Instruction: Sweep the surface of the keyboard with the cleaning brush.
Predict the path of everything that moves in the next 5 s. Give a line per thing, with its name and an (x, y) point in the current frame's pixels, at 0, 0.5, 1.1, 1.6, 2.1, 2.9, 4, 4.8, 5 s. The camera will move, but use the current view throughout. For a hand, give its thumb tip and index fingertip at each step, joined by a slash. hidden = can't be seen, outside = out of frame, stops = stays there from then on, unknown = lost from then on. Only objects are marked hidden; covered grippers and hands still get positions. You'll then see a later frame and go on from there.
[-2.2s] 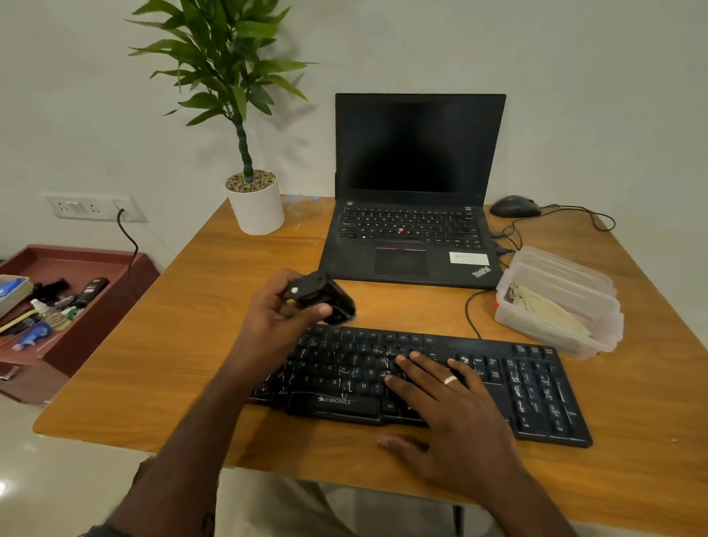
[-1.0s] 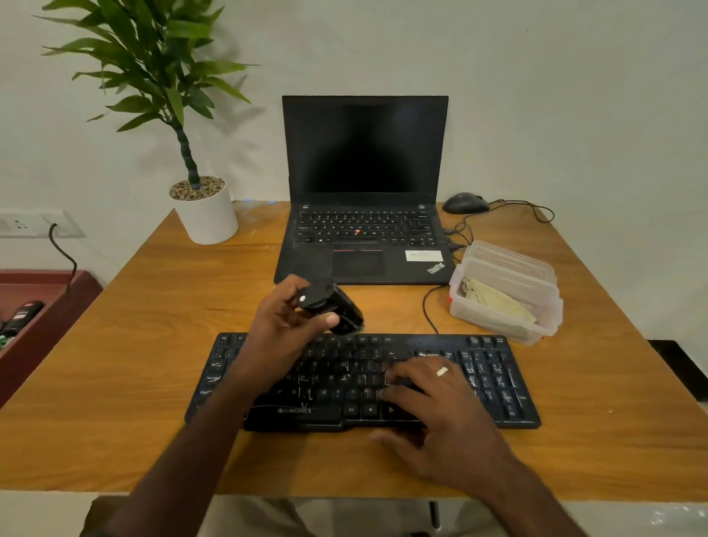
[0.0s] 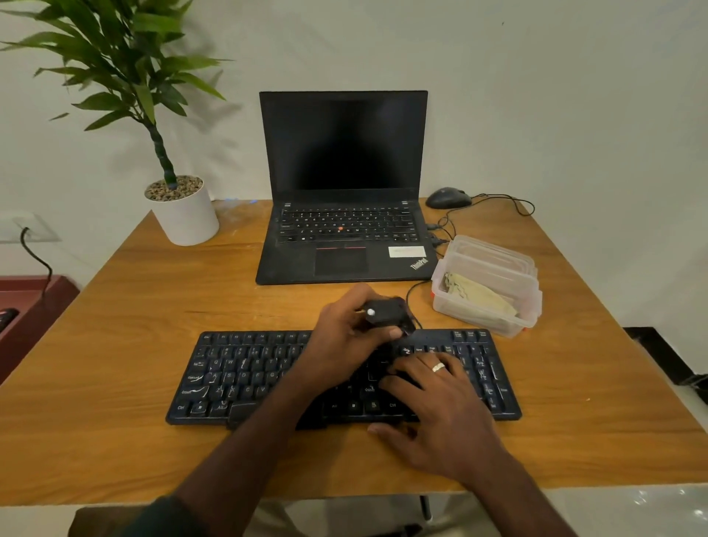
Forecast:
black cleaning brush: (389, 318) (361, 312) (390, 329) (406, 325) (408, 310) (402, 309) (409, 323) (428, 316) (407, 316)
black wired keyboard: (346, 374) (346, 374) (346, 375) (347, 375) (347, 374) (348, 374) (337, 374) (308, 379) (307, 380)
left hand: (395, 329)/(386, 312) (363, 325)/(347, 315) (391, 342)/(376, 328) (412, 338)/(398, 321) (414, 322)/(396, 309) (406, 317)/(392, 304) (415, 338)/(401, 320) (434, 330)/(416, 312) (413, 326)/(398, 312)
right hand: (371, 425)/(384, 388) (370, 423)/(382, 387) (411, 420)/(421, 387) (407, 423)/(416, 390) (407, 422)/(416, 389) (409, 425)/(417, 390) (421, 429)/(424, 393) (400, 422)/(398, 392) (400, 424)/(397, 394)

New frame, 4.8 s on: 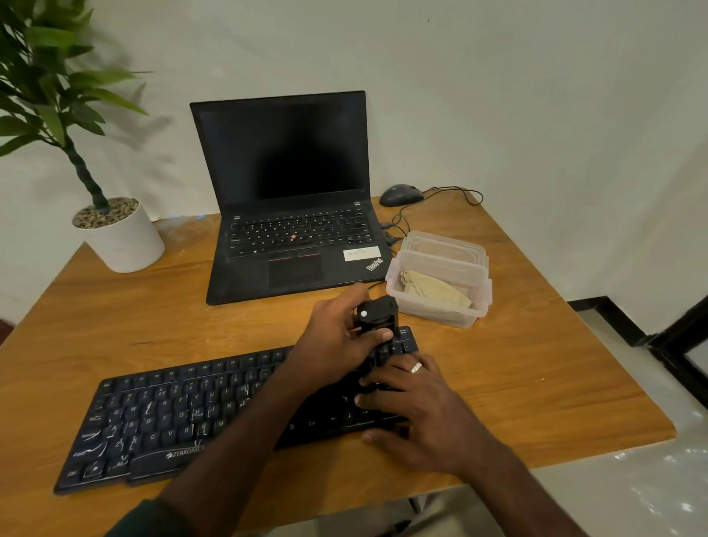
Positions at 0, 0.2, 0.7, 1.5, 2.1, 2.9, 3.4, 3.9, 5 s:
black cleaning brush: (379, 320) (358, 322) (382, 318) (335, 316) (354, 330) (50, 402) (97, 383) (158, 396) (170, 379)
black wired keyboard: (262, 401) (262, 402) (262, 403) (260, 401) (264, 401) (281, 392) (281, 392) (327, 385) (333, 380)
left hand: (388, 332)/(367, 317) (366, 331)/(348, 320) (384, 330)/(365, 318) (344, 331)/(333, 313) (358, 342)/(340, 326) (58, 411)/(45, 388) (98, 392)/(87, 374) (165, 406)/(147, 394) (177, 392)/(158, 383)
right hand: (361, 431)/(358, 400) (362, 433)/(357, 402) (365, 431)/(357, 401) (365, 429)/(356, 397) (366, 429)/(358, 397) (256, 461)/(266, 408) (260, 462)/(273, 407) (331, 439)/(329, 406) (331, 437)/(330, 402)

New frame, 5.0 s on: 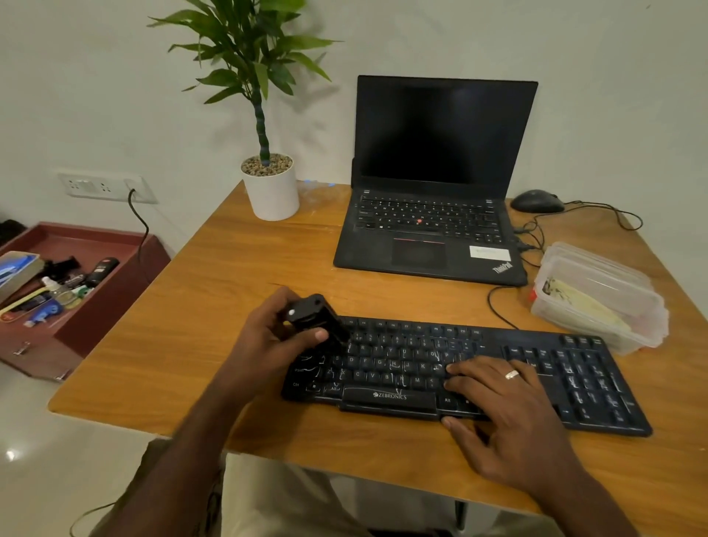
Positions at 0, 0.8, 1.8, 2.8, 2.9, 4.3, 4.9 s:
black cleaning brush: (319, 321) (349, 311) (370, 323) (389, 309) (385, 314) (421, 322) (472, 328)
left hand: (324, 334)/(306, 322) (344, 314)/(329, 308) (380, 338)/(356, 326) (395, 315)/(376, 304) (394, 324)/(373, 310) (429, 331)/(398, 320) (475, 343)/(456, 325)
right hand: (445, 423)/(445, 389) (444, 423)/(446, 389) (445, 422)/(446, 389) (446, 422)/(448, 389) (446, 423)/(447, 388) (482, 418)/(486, 389) (482, 420)/(487, 390)

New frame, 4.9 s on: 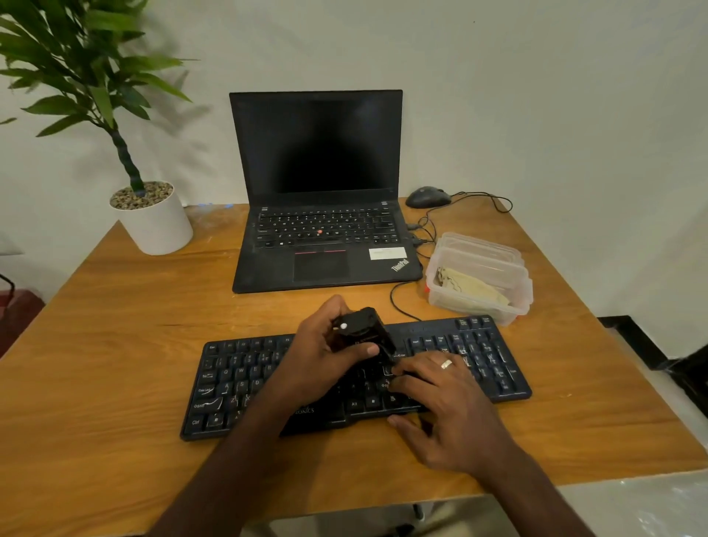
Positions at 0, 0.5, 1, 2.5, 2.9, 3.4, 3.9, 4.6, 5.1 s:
black cleaning brush: (365, 333) (370, 326) (384, 310) (364, 319) (406, 315) (439, 317) (412, 325) (429, 310) (464, 314)
black wired keyboard: (360, 371) (360, 371) (360, 368) (358, 370) (357, 370) (350, 370) (323, 376) stops
left hand: (370, 347)/(350, 334) (378, 338)/(356, 328) (394, 326)/(376, 313) (369, 327)/(347, 315) (411, 326)/(386, 313) (447, 334)/(427, 317) (418, 341)/(401, 324) (437, 328)/(419, 313) (471, 330)/(451, 313)
right hand: (389, 421)/(390, 389) (389, 419)/(392, 390) (392, 419)/(392, 389) (395, 420)/(392, 389) (402, 417)/(401, 393) (451, 411)/(454, 379) (428, 418)/(425, 385) (442, 419)/(450, 393) (441, 416)/(448, 392)

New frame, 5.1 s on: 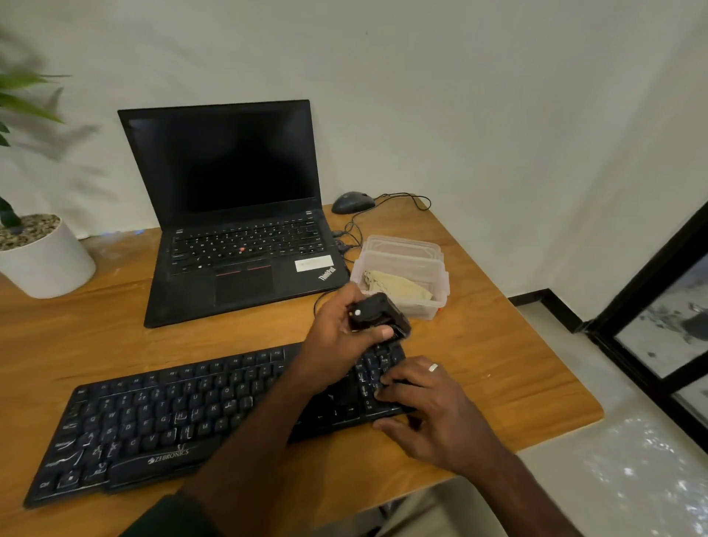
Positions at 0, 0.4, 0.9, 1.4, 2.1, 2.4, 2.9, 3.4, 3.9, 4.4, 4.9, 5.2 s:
black cleaning brush: (381, 317) (366, 336) (334, 329) (351, 318) (374, 330) (360, 314) (139, 367) (26, 437) (40, 403) (69, 389) (89, 377) (81, 399)
black wired keyboard: (243, 405) (242, 406) (242, 399) (242, 400) (243, 401) (249, 395) (265, 391) (285, 389) (291, 385) (294, 385) (301, 381) (299, 379)
left hand: (389, 332)/(368, 318) (374, 353)/(358, 336) (339, 341)/(320, 325) (355, 331)/(336, 318) (383, 346)/(368, 332) (367, 324)/(351, 312) (147, 379)/(129, 359) (42, 444)/(17, 421) (41, 411)/(20, 402) (65, 391)/(39, 390) (79, 387)/(61, 379) (81, 411)/(62, 402)
right hand: (371, 421)/(377, 395) (371, 422)/(377, 396) (374, 414)/(381, 386) (396, 411)/(397, 392) (400, 407)/(397, 394) (404, 404)/(401, 392) (270, 461)/(269, 396) (311, 436)/(303, 391) (315, 433)/(311, 390) (316, 432)/(312, 388) stops

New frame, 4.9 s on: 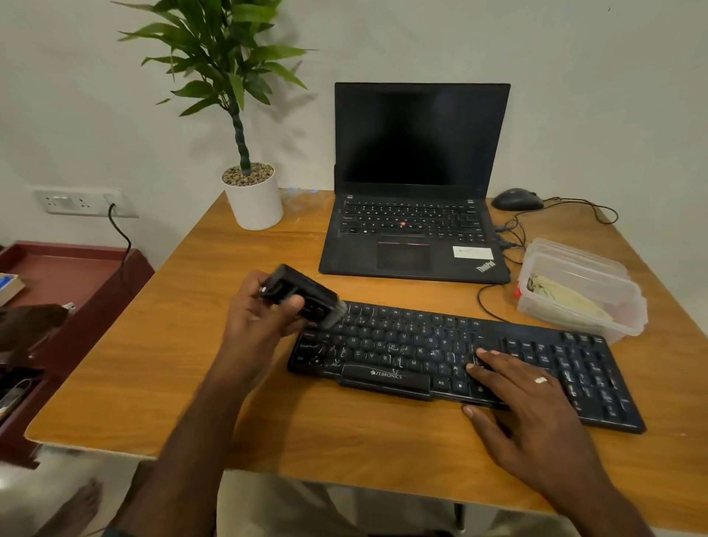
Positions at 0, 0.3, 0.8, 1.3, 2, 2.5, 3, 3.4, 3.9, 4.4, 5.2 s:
black cleaning brush: (305, 297) (290, 312) (285, 298) (370, 297) (353, 305) (402, 313) (414, 317) (378, 310) (402, 304) (447, 306) (456, 306)
left hand: (299, 302)/(288, 292) (288, 321)/(279, 310) (284, 303)/(270, 292) (370, 303)/(358, 292) (352, 309)/(340, 297) (406, 322)/(397, 306) (418, 326)/(407, 310) (387, 313)/(366, 300) (403, 308)/(385, 300) (459, 322)/(438, 308) (463, 320)/(449, 303)
right hand: (470, 410)/(469, 369) (469, 410)/(468, 371) (468, 410)/(468, 370) (471, 410)/(470, 371) (471, 410)/(469, 370) (469, 410)/(470, 371) (469, 410)/(470, 371) (469, 410)/(468, 371) (468, 411)/(469, 370) (469, 411)/(472, 369) (474, 413)/(487, 378)

